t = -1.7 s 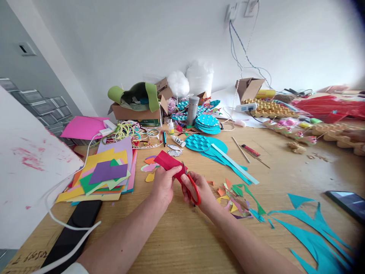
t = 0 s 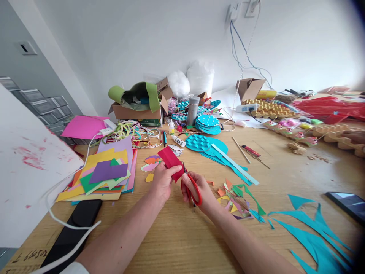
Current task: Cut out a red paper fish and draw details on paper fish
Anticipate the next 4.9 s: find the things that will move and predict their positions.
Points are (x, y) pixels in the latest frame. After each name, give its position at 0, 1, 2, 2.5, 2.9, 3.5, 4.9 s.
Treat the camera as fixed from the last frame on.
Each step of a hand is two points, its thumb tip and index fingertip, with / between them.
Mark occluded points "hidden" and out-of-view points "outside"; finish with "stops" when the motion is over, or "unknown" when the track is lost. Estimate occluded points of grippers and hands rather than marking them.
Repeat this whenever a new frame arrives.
red paper strip: (171, 161) (172, 160) (172, 160) (173, 160) (174, 158) (175, 159) (183, 156)
left hand: (184, 166)/(177, 165) (184, 166)/(178, 163) (184, 166)/(178, 162) (184, 167)/(178, 162) (183, 166)/(177, 162) (184, 167)/(177, 162) (180, 165)/(173, 158)

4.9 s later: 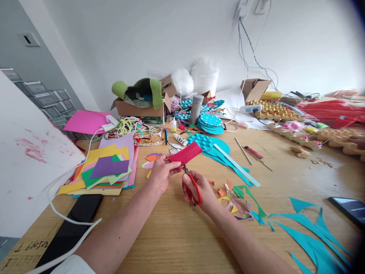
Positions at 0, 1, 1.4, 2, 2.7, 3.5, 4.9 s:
red paper strip: (185, 155) (188, 158) (188, 159) (188, 159) (184, 161) (180, 157) (172, 155)
right hand: (179, 176)/(187, 184) (177, 177)/(186, 186) (180, 174)/(185, 187) (179, 176)/(185, 187) (177, 179)/(185, 187) (186, 172)/(186, 188) (186, 173)/(185, 191)

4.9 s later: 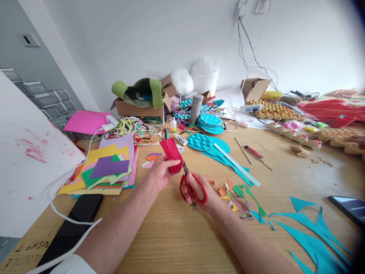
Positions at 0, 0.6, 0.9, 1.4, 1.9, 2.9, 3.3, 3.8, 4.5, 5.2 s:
left hand: (181, 162)/(178, 157) (182, 161)/(178, 158) (183, 162)/(178, 158) (183, 162)/(178, 159) (185, 165)/(180, 161) (184, 166)/(180, 163) stops

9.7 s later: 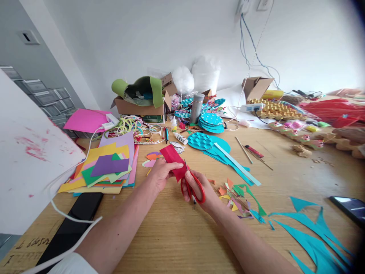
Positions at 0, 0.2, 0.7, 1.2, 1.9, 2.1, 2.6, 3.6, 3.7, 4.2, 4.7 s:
right hand: (185, 171)/(184, 185) (184, 171)/(182, 184) (184, 171)/(184, 185) (184, 171)/(185, 186) (183, 172)/(185, 186) (183, 173)/(186, 186) (182, 173)/(186, 187) (181, 174)/(186, 186) (181, 175)/(186, 186) stops

